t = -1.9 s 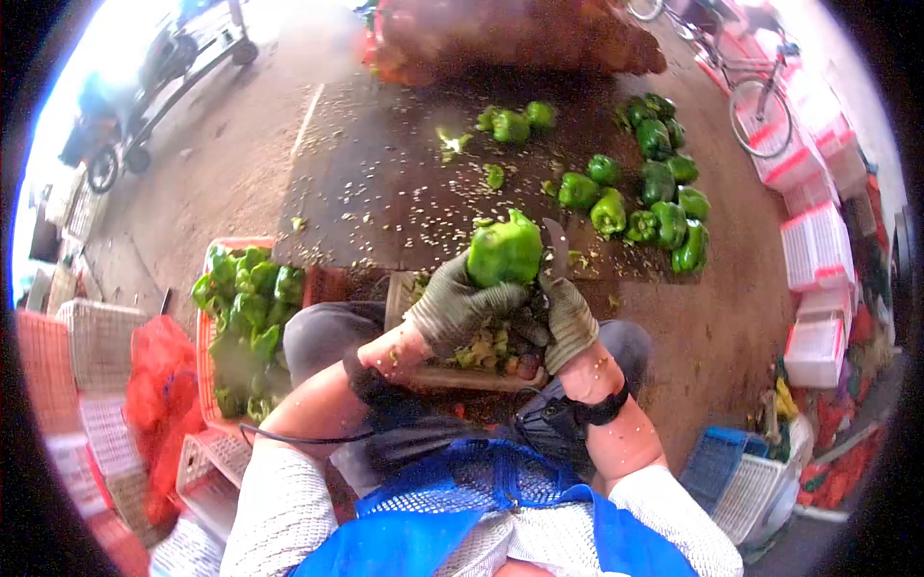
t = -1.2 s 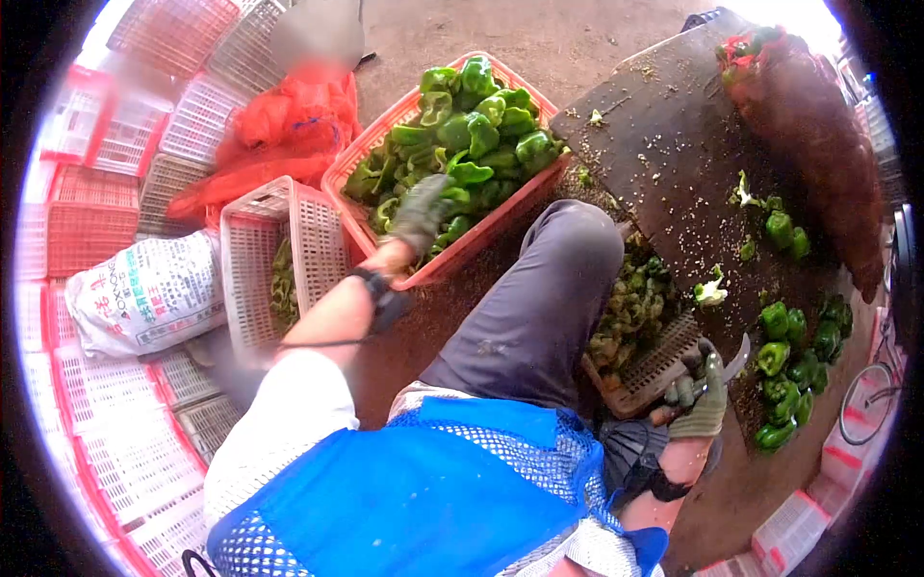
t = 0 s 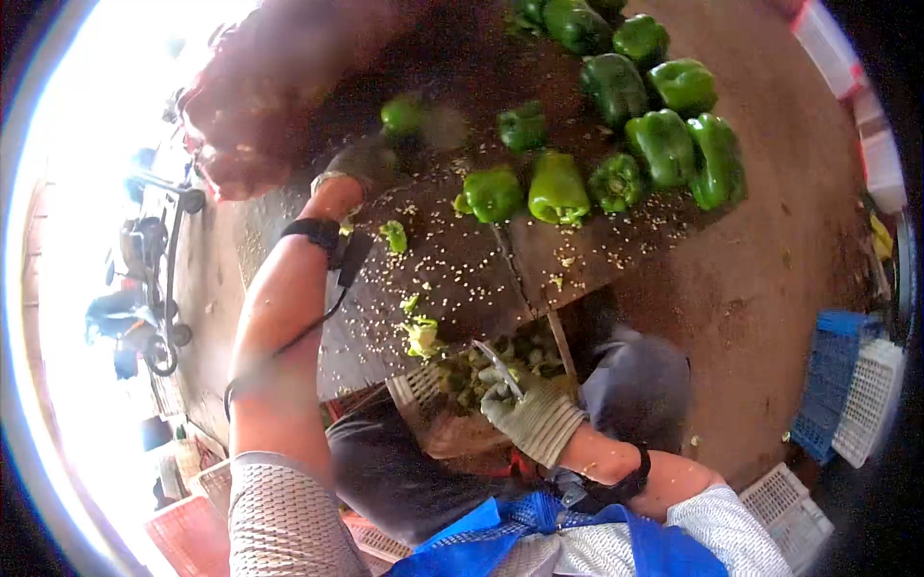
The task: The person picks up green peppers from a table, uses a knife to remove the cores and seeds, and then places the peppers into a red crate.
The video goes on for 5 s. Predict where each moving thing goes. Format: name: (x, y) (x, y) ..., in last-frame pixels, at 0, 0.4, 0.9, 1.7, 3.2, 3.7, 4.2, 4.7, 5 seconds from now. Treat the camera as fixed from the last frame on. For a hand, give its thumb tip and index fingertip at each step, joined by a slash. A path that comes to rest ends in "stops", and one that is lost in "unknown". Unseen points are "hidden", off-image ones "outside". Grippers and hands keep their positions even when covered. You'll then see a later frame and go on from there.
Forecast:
curved knife: (500, 369) (500, 352) (469, 416) (396, 440) (436, 382) (361, 461) (328, 429) (364, 431) (327, 398)
green bell pepper: (350, 318) (347, 449) (291, 410) (272, 431) (347, 496) (309, 456) (277, 437) (286, 440) (272, 404)
left hand: (400, 180)/(402, 149) (303, 446)/(352, 404) (259, 422)/(291, 378) (306, 465)/(261, 395) (368, 523)/(343, 451) (354, 486)/(290, 421) (266, 449)/(271, 415) (299, 464)/(265, 406) (242, 424)/(263, 392)
right hand: (488, 410)/(481, 373) (489, 384)/(488, 364) (460, 438)/(455, 414) (398, 472)/(398, 447) (451, 409)/(454, 400) (373, 489)/(376, 482) (348, 459)/(353, 450) (352, 444)/(351, 426) (358, 435)/(361, 424)

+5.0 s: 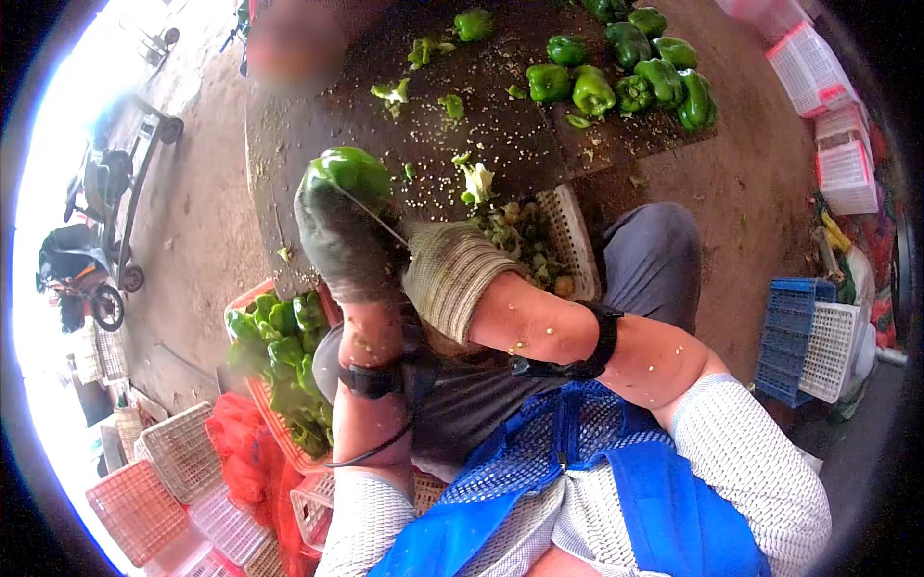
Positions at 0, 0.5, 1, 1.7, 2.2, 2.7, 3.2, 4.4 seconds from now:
curved knife: (381, 224) (496, 185) (504, 185) (501, 141) (492, 179) (530, 246) (404, 352) (473, 264)
green bell pepper: (351, 177) (449, 217) (480, 206) (469, 187) (450, 223) (491, 331) (428, 405) (473, 320)
left hand: (306, 190)/(335, 171) (423, 196)/(445, 195) (469, 197)/(472, 172) (416, 158)/(465, 165) (430, 197)/(448, 190) (445, 313)/(466, 289) (397, 394)/(387, 346) (483, 364)/(494, 306)
right hand: (411, 270)/(412, 261) (463, 257)/(455, 158) (466, 248)/(467, 177) (460, 205)/(459, 150) (457, 266)/(454, 160) (492, 368)/(481, 266) (424, 438)/(397, 329) (459, 366)/(442, 271)

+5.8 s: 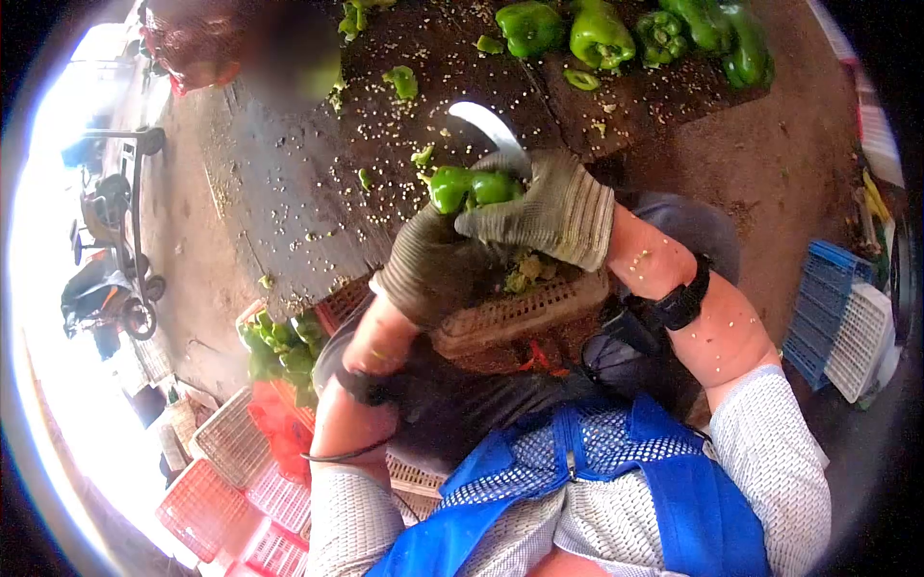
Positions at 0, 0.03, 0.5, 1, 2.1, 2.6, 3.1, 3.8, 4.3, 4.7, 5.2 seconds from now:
curved knife: (501, 140) (496, 144) (532, 123) (489, 181) (575, 82) (439, 274) (299, 491) (372, 364) (368, 269) (373, 241) (427, 271)
green bell pepper: (472, 189) (473, 199) (502, 175) (473, 233) (545, 162) (514, 307) (294, 452) hidden hidden hidden hidden
left hand: (504, 220)/(493, 186) (505, 233)/(498, 196) (547, 212)/(541, 178) (495, 316)/(523, 265) (455, 219)/(433, 154) (526, 324)/(473, 225) (278, 459)/(271, 437) (294, 392)/(278, 397) (274, 349)/(254, 350) (254, 360)/(231, 353) (284, 322)/(260, 313)
right hand: (464, 233)/(465, 195) (464, 243)/(463, 204) (487, 210)/(499, 187) (477, 255)/(454, 238) (521, 150)/(534, 91) (516, 224)/(486, 212) (306, 520)/(328, 461) (380, 396)/(389, 364) (366, 303)/(381, 290) (370, 277)/(383, 264) (415, 304)/(417, 284)

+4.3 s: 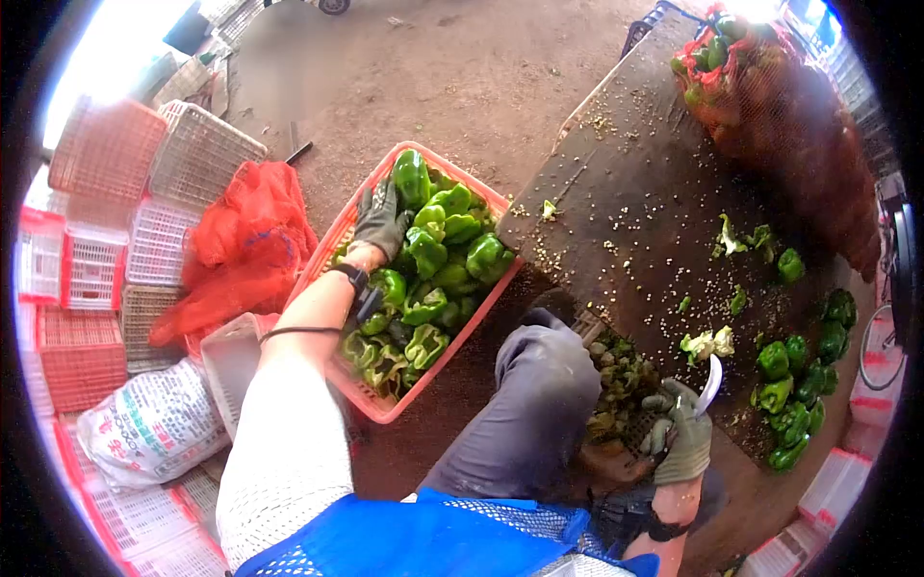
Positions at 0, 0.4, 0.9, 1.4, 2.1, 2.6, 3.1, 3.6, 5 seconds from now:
curved knife: (710, 387) (729, 385) (760, 439) (762, 444) (744, 487) (755, 478) (743, 470) (751, 440) (730, 402)
green bell pepper: (772, 359) (772, 359) (772, 359) (772, 359) (772, 359) (771, 364) (745, 365) (759, 394) (719, 310)
left hand: (409, 210)/(390, 179) (426, 206)/(410, 163) (472, 226)/(463, 186) (489, 259)/(487, 223) (515, 297)/(514, 261) (777, 379)/(791, 372) (779, 373)/(769, 347) (762, 448)/(782, 367) (743, 274)/(737, 297)
right hand: (683, 392)/(666, 383) (702, 388)/(688, 378) (737, 439)/(722, 424) (734, 448)/(725, 429) (728, 493)/(720, 479) (743, 484)/(740, 471) (730, 469)/(729, 459) (728, 445)/(733, 426) (703, 408)/(705, 391)

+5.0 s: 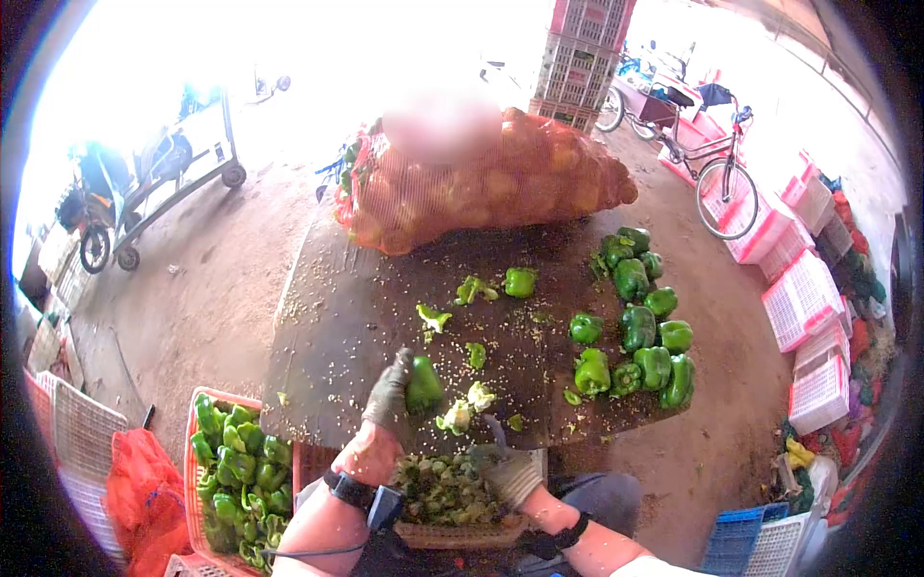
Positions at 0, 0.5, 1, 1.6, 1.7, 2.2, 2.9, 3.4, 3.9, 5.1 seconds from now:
curved knife: (498, 436) (537, 401) (532, 411) (506, 390) (512, 399) (556, 390) (578, 397) (532, 418) (555, 413) (533, 409)
green bell pepper: (422, 385) (498, 413) (503, 430) (483, 415) (488, 414) (520, 421) (545, 414) (498, 447) (514, 446) (503, 441)
left hand: (401, 352)/(422, 367) (499, 388)/(517, 385) (521, 434)/(500, 409) (467, 395)/(499, 401) (470, 389)/(498, 402) (491, 391)/(501, 402) (179, 471)/(184, 469) (275, 499)/(252, 481) (464, 461)/(467, 431) (478, 463)/(496, 431)
right hand: (468, 460)/(467, 445) (497, 440)/(529, 379) (496, 446)/(515, 392) (506, 422)/(518, 398) (504, 422)/(515, 388) (536, 416)/(525, 393) (564, 416)/(544, 428) (525, 442)/(500, 441) (526, 448)/(522, 418) (505, 451)/(517, 390)

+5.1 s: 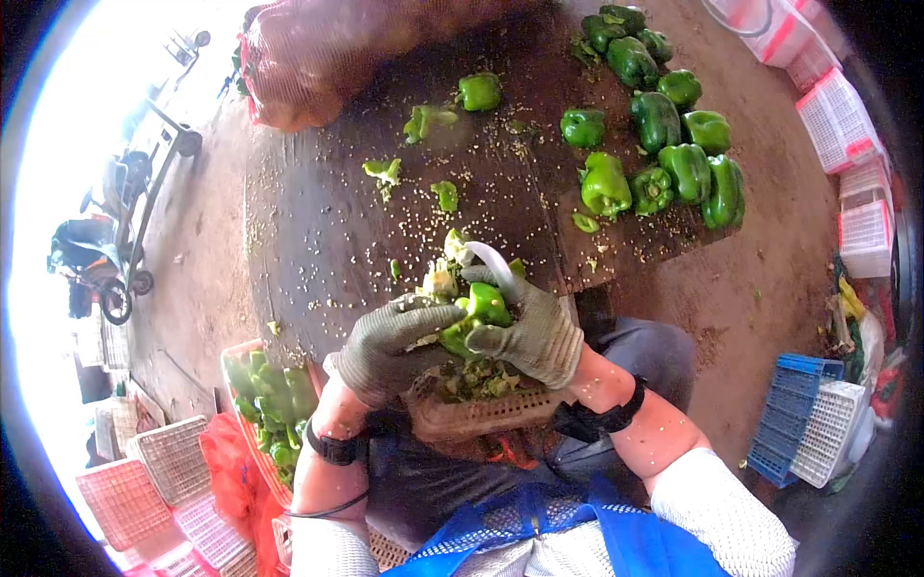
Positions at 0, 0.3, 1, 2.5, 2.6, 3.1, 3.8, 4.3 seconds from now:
curved knife: (497, 268) (503, 247) (495, 255) (561, 243) (566, 230) (553, 265) (457, 265) (488, 283)
green bell pepper: (475, 317) (479, 304) (468, 295) (519, 297) (524, 283) (513, 303) (447, 302) (460, 332)
left hand: (448, 355)/(457, 309) (486, 347)/(471, 285) (463, 285)/(457, 269) (419, 264)/(461, 296) (368, 250)/(425, 251) (201, 445)/(218, 435) (254, 416)/(243, 426) (330, 390)/(322, 367)
right hand: (458, 347)/(474, 242) (493, 312)/(465, 268) (458, 315)/(475, 243) (524, 287)/(509, 268) (549, 270)/(516, 259) (538, 309)/(534, 312) (448, 312)/(459, 301) (458, 338)/(452, 307)

